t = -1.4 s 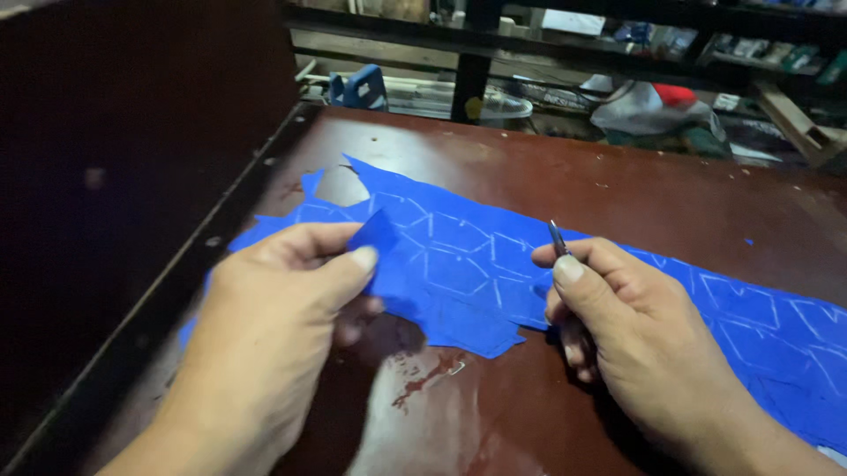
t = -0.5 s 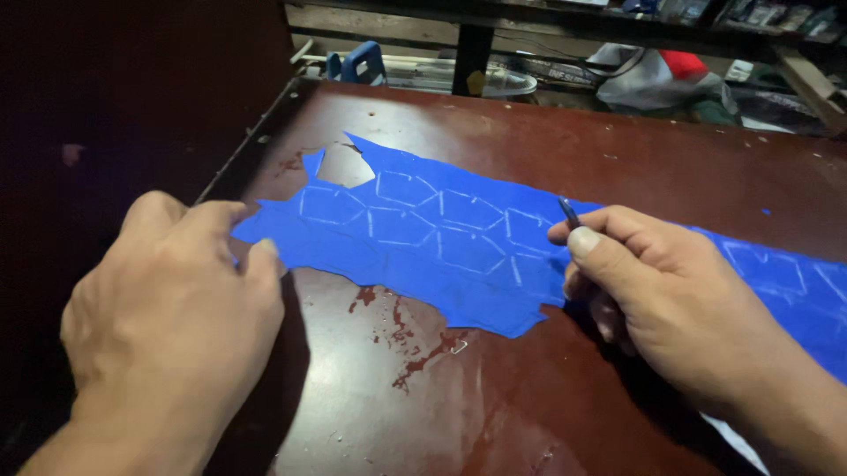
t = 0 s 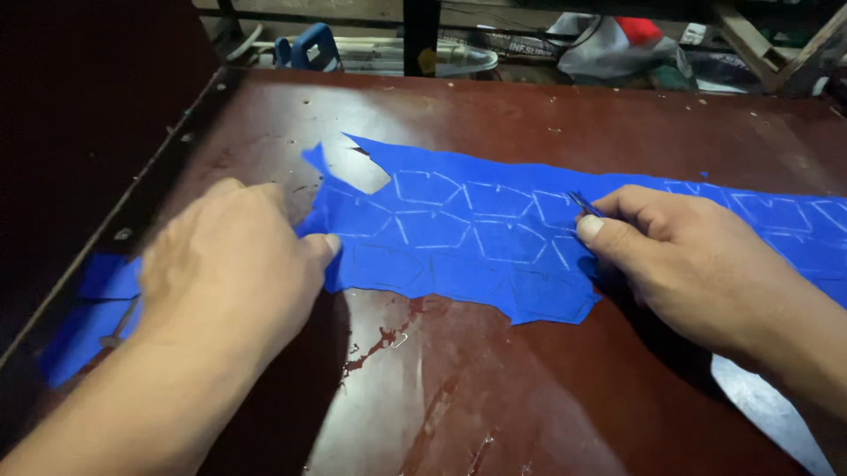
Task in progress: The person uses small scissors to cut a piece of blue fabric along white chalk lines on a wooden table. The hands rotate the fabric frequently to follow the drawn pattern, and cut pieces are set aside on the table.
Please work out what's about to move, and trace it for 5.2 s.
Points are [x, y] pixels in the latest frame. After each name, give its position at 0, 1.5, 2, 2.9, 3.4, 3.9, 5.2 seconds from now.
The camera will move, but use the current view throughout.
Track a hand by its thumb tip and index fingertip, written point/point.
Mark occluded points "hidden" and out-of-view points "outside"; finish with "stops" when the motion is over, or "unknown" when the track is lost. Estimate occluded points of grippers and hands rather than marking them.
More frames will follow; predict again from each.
small black scissors: [586, 209] [593, 210] [539, 237] [489, 240] [548, 233] [531, 294] [466, 281]
long blue fabric strip with chalk pattern: [543, 231] [533, 188] [562, 186] [583, 201] [581, 214] [560, 161] [570, 183]
left hand: [334, 238]/[278, 235] [390, 180]/[385, 159] [386, 197]/[375, 181] [367, 215]/[362, 203] [390, 223]/[361, 213] [352, 172]/[348, 147] [400, 192]/[389, 187]
right hand: [585, 221]/[579, 263] [603, 160]/[545, 152] [500, 277]/[480, 202] [467, 259]/[442, 241] [508, 233]/[485, 206] [523, 224]/[455, 221] [458, 224]/[416, 252]

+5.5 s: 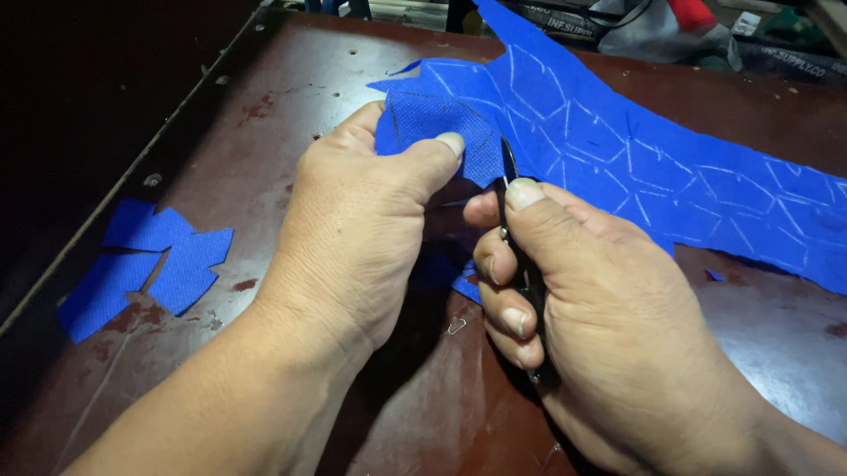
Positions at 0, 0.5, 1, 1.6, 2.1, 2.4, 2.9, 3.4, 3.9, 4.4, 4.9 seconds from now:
small black scissors: [519, 245] [518, 249] [515, 252] [519, 251] [525, 248] [524, 251] [520, 251] [519, 251] [520, 259] [554, 248] [539, 243]
long blue fabric strip with chalk pattern: [622, 159] [621, 162] [615, 163] [616, 168] [622, 165] [620, 166] [617, 178] [619, 176] [622, 181] [613, 166] [607, 165]
left hand: [465, 147]/[449, 133] [461, 145]/[456, 131] [477, 126]/[449, 153] [485, 138]/[450, 166] [489, 149]/[451, 174] [484, 156]/[453, 187] [481, 164]/[444, 184] [480, 165]/[446, 186] [468, 136]/[452, 181] [461, 132]/[439, 161] [461, 171]/[453, 193]
right hand: [517, 186]/[472, 212] [510, 190]/[473, 214] [503, 189]/[472, 217] [509, 183]/[481, 220] [514, 180]/[520, 231] [507, 191]/[513, 231] [506, 184]/[509, 251] [504, 188]/[516, 240] [511, 192]/[465, 225] [540, 178]/[488, 226] [519, 170]/[476, 227]

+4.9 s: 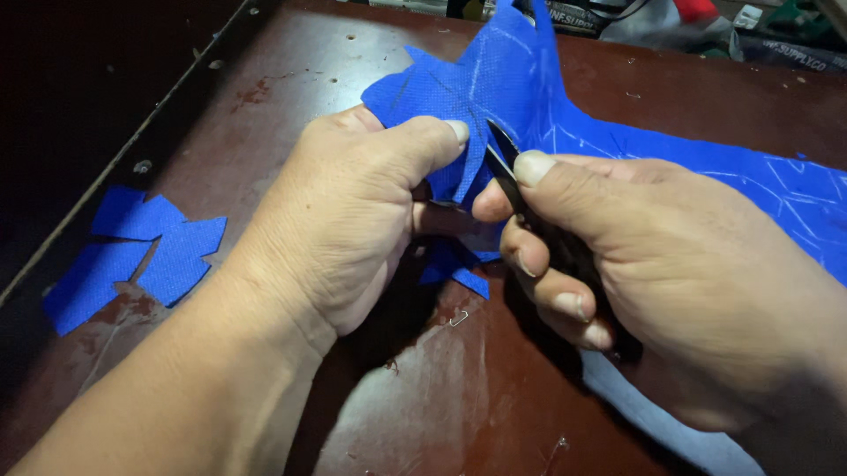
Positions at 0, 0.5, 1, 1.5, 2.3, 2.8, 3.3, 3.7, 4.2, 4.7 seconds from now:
small black scissors: [545, 231] [531, 221] [533, 224] [528, 209] [538, 217] [536, 215] [532, 208] [534, 206] [514, 173] [514, 163]
long blue fabric strip with chalk pattern: [622, 145] [628, 151] [626, 150] [625, 144] [634, 141] [633, 138] [621, 131] [618, 127] [599, 123] [560, 104]
left hand: [466, 154]/[458, 176] [473, 159]/[450, 173] [480, 165]/[480, 190] [483, 160]/[480, 168] [467, 153]/[461, 152] [470, 144]/[482, 154] [470, 157]/[470, 163] [471, 140]/[463, 150] [473, 145]/[465, 156] [480, 136]/[470, 155]
right hand: [526, 155]/[481, 215] [514, 160]/[488, 208] [515, 155]/[488, 211] [509, 153]/[498, 213] [514, 162]/[500, 213] [514, 156]/[487, 211] [508, 152]/[516, 223] [510, 152]/[527, 220] [511, 159]/[536, 228] [508, 147]/[541, 218]

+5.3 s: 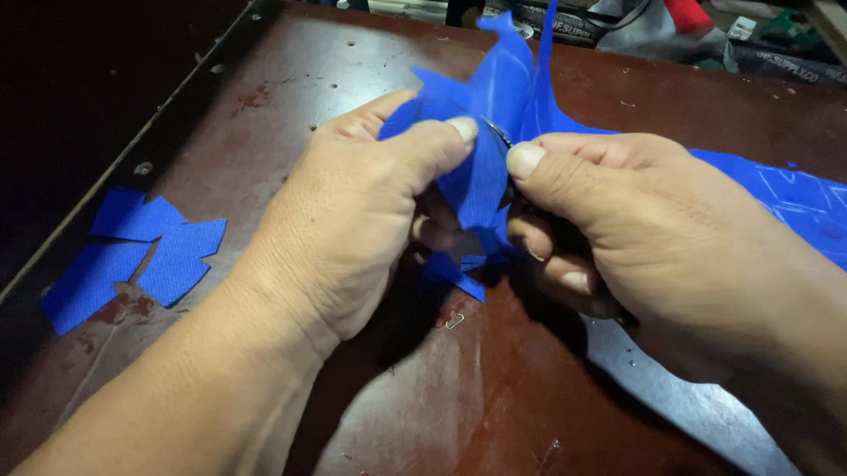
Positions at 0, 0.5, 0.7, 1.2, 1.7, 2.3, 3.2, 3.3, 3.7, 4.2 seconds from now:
small black scissors: [512, 178] [497, 139] [492, 131] [521, 176] [547, 216] [550, 216] [597, 185] [589, 204] [549, 225] [545, 235]
long blue fabric strip with chalk pattern: [562, 123] [523, 98] [528, 102] [691, 165] [619, 161] stops
blue fabric piece with dark outline: hidden hidden hidden [474, 176] [426, 119] [439, 118] [499, 178] [487, 137] [447, 114] [443, 109]
left hand: [476, 131]/[463, 152] [466, 135]/[440, 162] [473, 142]/[440, 168] [476, 129]/[433, 172] [441, 121]/[409, 118] [443, 121]/[421, 122] [490, 180]/[492, 147] [472, 152]/[456, 147] [454, 121]/[431, 130] [444, 100]/[412, 148]
right hand: [509, 156]/[532, 230] [495, 132]/[510, 207] [493, 135]/[516, 207] [495, 144]/[513, 211] [545, 154]/[486, 168] [551, 155]/[496, 174] [535, 185]/[549, 146] [569, 140]/[533, 153] [547, 160]/[492, 177] [542, 166]/[484, 190]

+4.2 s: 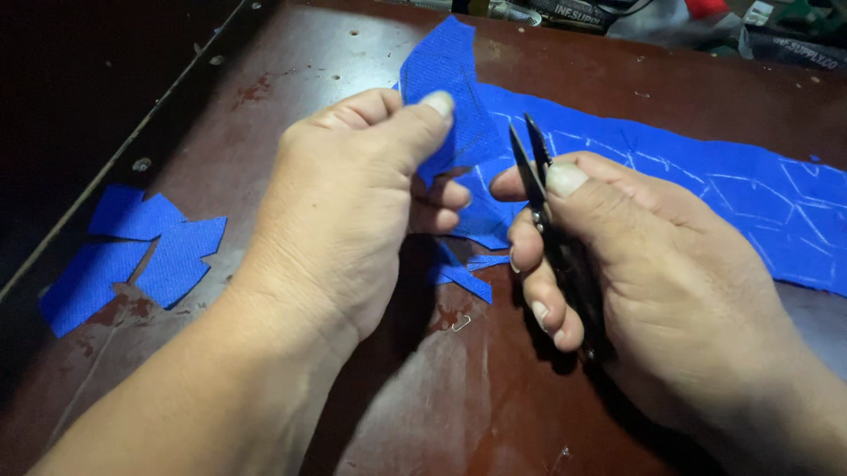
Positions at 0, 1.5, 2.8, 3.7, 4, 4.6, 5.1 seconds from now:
small black scissors: [556, 235] [525, 175] [524, 171] [522, 169] [524, 169] stops
blue fabric piece with dark outline: [450, 103] [467, 123] [474, 132] [474, 141] [474, 141] [489, 156] [489, 162]
left hand: [450, 93]/[417, 144] [479, 134]/[452, 146] [488, 125]/[441, 169] [471, 107]/[442, 155] [471, 110]/[438, 158] [496, 124]/[456, 172] [497, 121]/[445, 173]
right hand: [554, 163]/[492, 187] [528, 176]/[490, 214] [524, 174]/[530, 244] [522, 183]/[526, 238] [516, 186]/[523, 234] [528, 175]/[539, 242] [528, 178]/[533, 229]

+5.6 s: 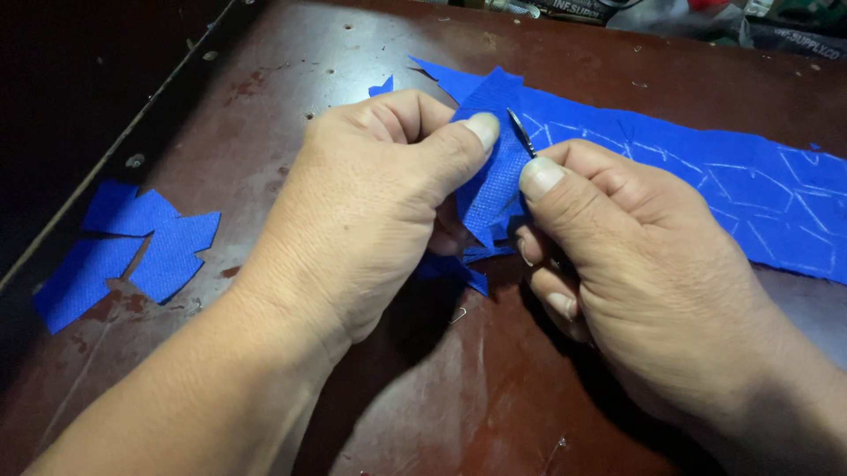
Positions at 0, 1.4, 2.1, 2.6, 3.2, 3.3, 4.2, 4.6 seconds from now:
small black scissors: [528, 148] [532, 147] [532, 148] [534, 149] [617, 172] [618, 171] [555, 222] [556, 221]
blue fabric piece with dark outline: [492, 156] [499, 180] [503, 182] [503, 197] [501, 165] [512, 191] [481, 135] [492, 143]
left hand: [493, 117]/[462, 163] [508, 131]/[463, 187] [513, 131]/[464, 184] [521, 137]/[476, 183] [484, 195]/[511, 185] [495, 205]/[525, 196] [472, 109]/[442, 156] [484, 112]/[461, 166]
right hand: [524, 160]/[534, 223] [531, 156]/[535, 215] [530, 156]/[534, 219] [530, 158]/[532, 215] [565, 135]/[540, 130] [551, 142]/[548, 150] [551, 149]/[497, 187] [548, 148]/[505, 183]

